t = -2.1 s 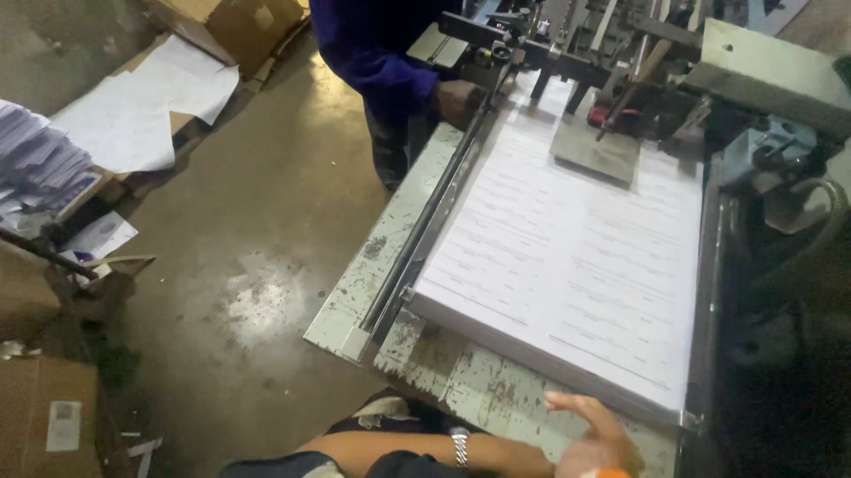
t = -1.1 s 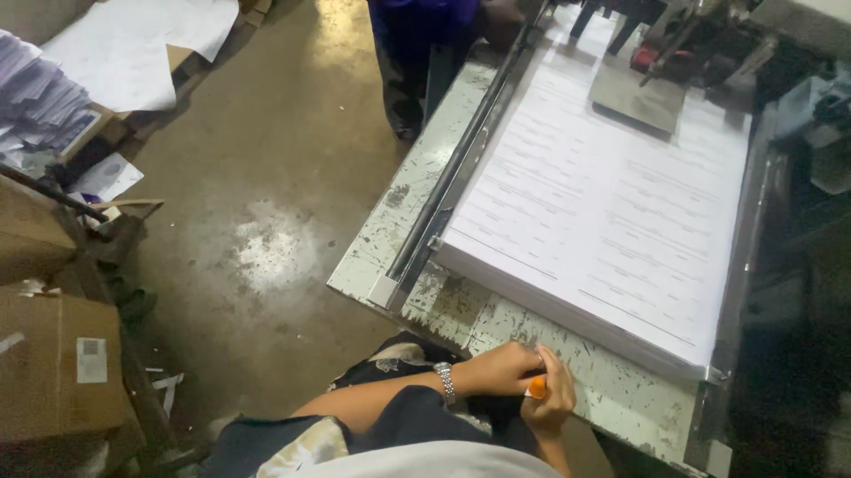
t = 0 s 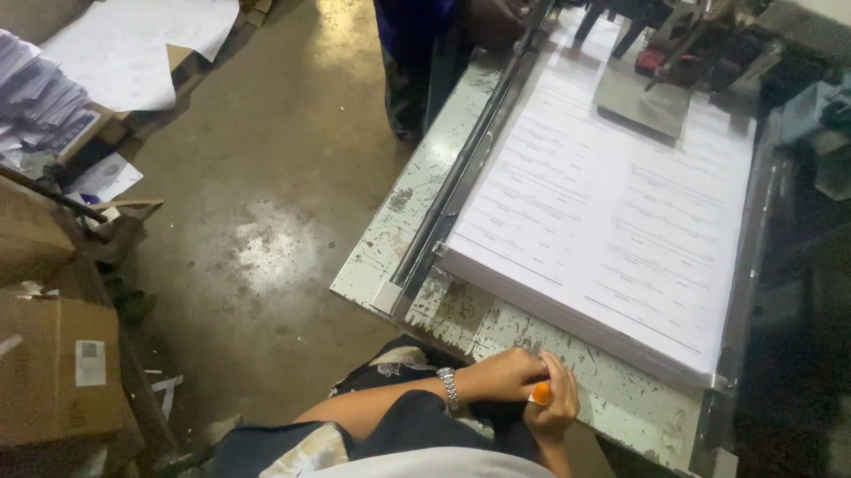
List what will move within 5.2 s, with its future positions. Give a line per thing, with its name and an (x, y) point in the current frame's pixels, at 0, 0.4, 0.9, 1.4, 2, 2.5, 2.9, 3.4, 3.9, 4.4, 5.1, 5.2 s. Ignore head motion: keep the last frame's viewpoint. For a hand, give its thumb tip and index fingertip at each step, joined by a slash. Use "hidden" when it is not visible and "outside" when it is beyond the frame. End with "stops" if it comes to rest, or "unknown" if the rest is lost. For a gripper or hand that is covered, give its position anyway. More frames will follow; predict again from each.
printed paper sheet: (608, 197) (608, 197) (608, 197) (608, 197) (608, 197) (616, 188) (623, 177) hidden hidden hidden hidden hidden
printed paper sheet: hidden hidden hidden hidden hidden hidden hidden (621, 186) (623, 182) (647, 143) hidden hidden
printed paper sheet: hidden hidden hidden hidden hidden hidden hidden hidden hidden (619, 204) (623, 189) (624, 187)
left hand: (546, 388)/(534, 385) (548, 388)/(530, 387) (555, 389)/(551, 389) (553, 392)/(556, 392) (548, 313)/(564, 294) (545, 317)/(565, 303) (541, 321)/(563, 310) (545, 319)/(567, 308) (562, 331)/(587, 318) stops
right hand: (544, 389)/(543, 357) (543, 390)/(543, 356) (569, 360)/(596, 316) (577, 350)/(573, 335) (575, 292)/(589, 260) (581, 294)/(584, 260) (583, 287)/(584, 260) (608, 312)/(612, 271) (616, 299)/(610, 271) (604, 298)/(611, 266) (600, 308)/(602, 274) (602, 307)/(602, 276)

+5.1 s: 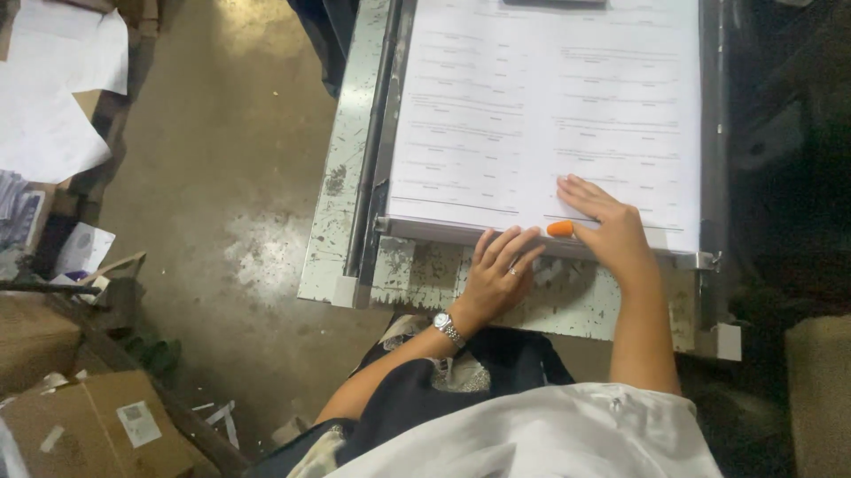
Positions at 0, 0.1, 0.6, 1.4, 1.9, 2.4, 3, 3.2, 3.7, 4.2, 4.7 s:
printed paper sheet: (548, 90) (548, 88) (555, 50) hidden hidden hidden hidden hidden hidden hidden hidden
printed paper sheet: hidden hidden hidden (553, 89) (556, 58) hidden hidden hidden hidden hidden hidden
printed paper sheet: hidden hidden hidden hidden hidden (549, 87) (556, 91) (558, 13) hidden hidden hidden
printed paper sheet: hidden hidden hidden hidden hidden hidden hidden (552, 94) (553, 92) (553, 24) hidden
right hand: (564, 226)/(554, 191) (566, 224)/(555, 193) (569, 205)/(564, 184) (573, 217)/(556, 193) (568, 204)/(559, 182) (570, 225)/(554, 197) (574, 207)/(557, 192) (563, 208)/(565, 186) (570, 213)/(557, 190) (568, 200)/(570, 179) (563, 207)/(554, 179)

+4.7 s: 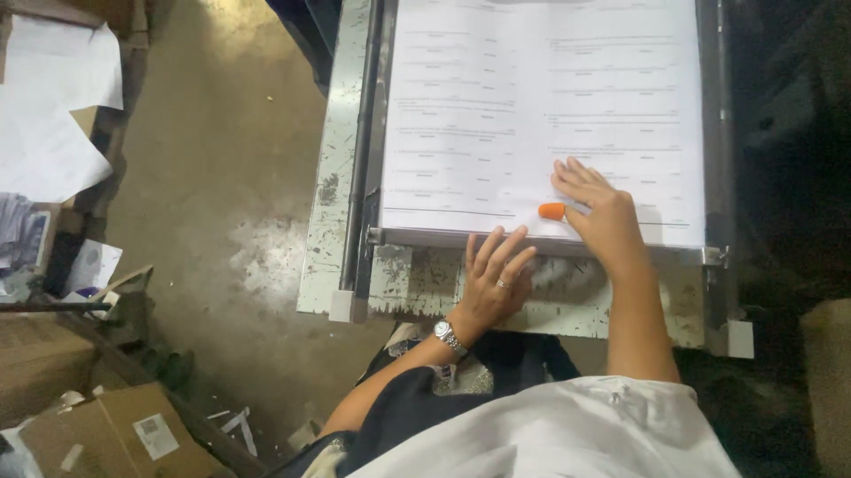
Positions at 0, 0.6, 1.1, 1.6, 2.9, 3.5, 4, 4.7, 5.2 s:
printed paper sheet: (543, 90) (544, 41) hidden hidden hidden hidden hidden hidden hidden
printed paper sheet: hidden (541, 143) (541, 88) hidden hidden hidden hidden hidden hidden
right hand: (560, 206)/(549, 178) (559, 186)/(557, 165) (563, 196)/(547, 175) (550, 217)/(544, 181) (552, 208)/(537, 183) (559, 191)/(540, 183) (554, 215)/(548, 171) (560, 194)/(544, 176) (555, 219)/(555, 171)

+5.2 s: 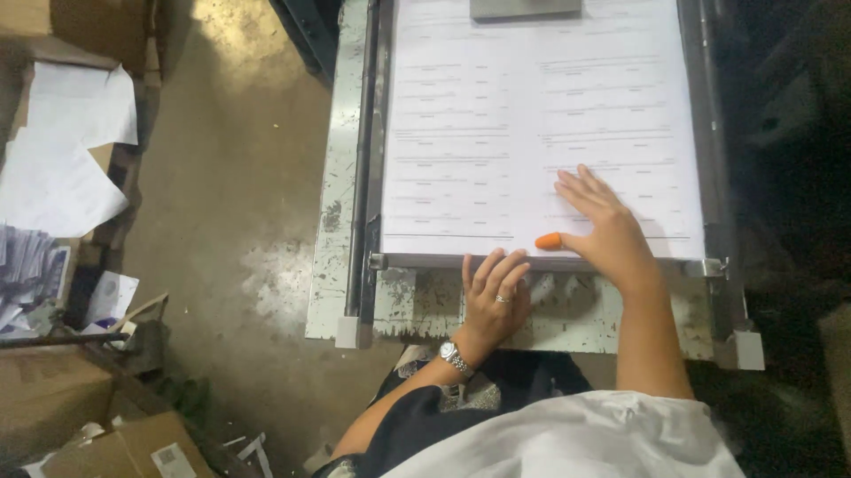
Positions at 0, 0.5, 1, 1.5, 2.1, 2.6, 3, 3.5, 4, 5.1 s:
printed paper sheet: hidden hidden hidden hidden (534, 108) (534, 105) (533, 44) hidden hidden hidden
printed paper sheet: hidden hidden hidden hidden hidden hidden (534, 120) (535, 107) (534, 90) hidden
right hand: (553, 236)/(550, 190) (568, 216)/(549, 193) (558, 238)/(552, 192) (561, 219)/(550, 194) (558, 231)/(551, 192) (560, 217)/(547, 193) (558, 219)/(549, 186) (557, 230)/(547, 195) (564, 219)/(550, 189) (565, 218)/(548, 194)

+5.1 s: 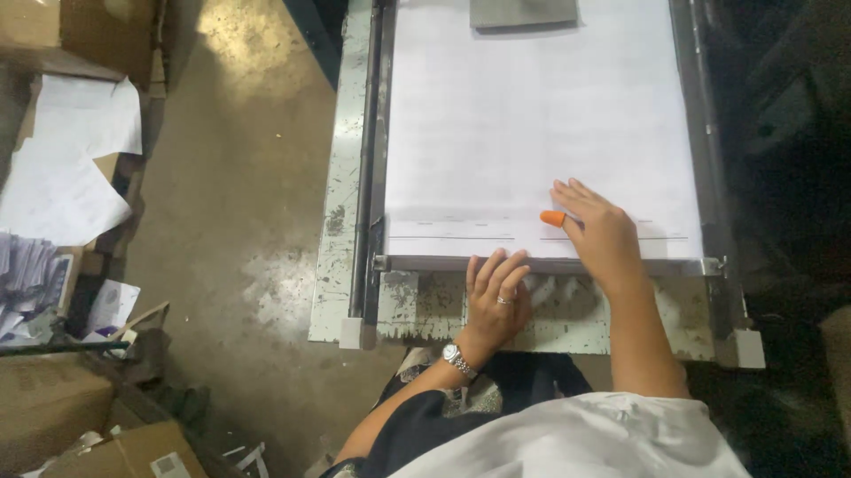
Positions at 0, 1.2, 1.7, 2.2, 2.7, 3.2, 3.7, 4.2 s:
printed paper sheet: hidden (537, 112) (537, 110) (537, 110) (533, 49) hidden hidden hidden
printed paper sheet: hidden hidden hidden hidden (535, 118) (538, 111) (536, 108) (537, 101)
right hand: (566, 219)/(549, 195) (565, 239)/(553, 198) (565, 241)/(551, 203) (568, 227)/(549, 205) (574, 226)/(554, 197) (568, 236)/(552, 206) (567, 219)/(552, 204) (570, 212)/(554, 200)

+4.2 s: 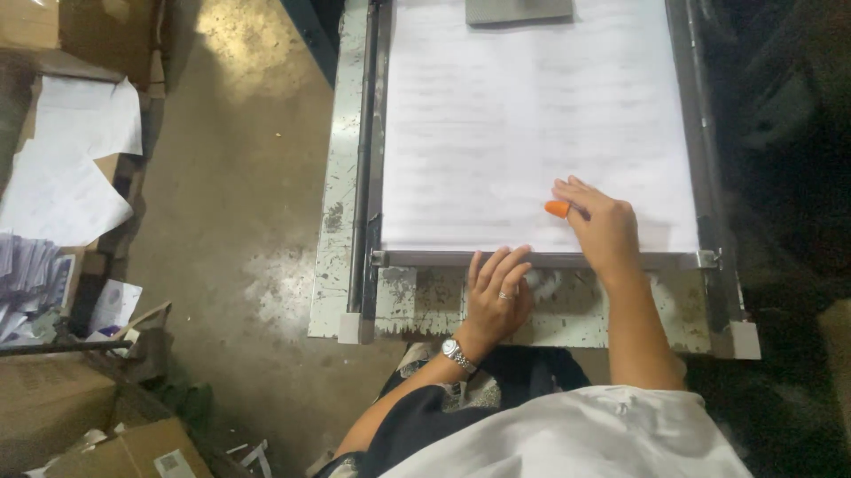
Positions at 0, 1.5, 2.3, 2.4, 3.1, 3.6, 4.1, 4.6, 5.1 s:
left hand: (523, 282)/(531, 263) (522, 279)/(529, 260) (527, 285)/(537, 266) (529, 285)/(537, 266) (527, 291)/(536, 277) (529, 290)/(538, 276) (517, 278)/(514, 248) (518, 277)/(517, 245) (520, 286)/(530, 261)
right hand: (567, 206)/(550, 194) (555, 230)/(542, 197) (555, 210)/(542, 197) (557, 205)/(545, 189) (554, 218)/(539, 195) (559, 199)/(544, 191) (556, 201)/(542, 187) (548, 232)/(537, 179) (546, 215)/(535, 182)

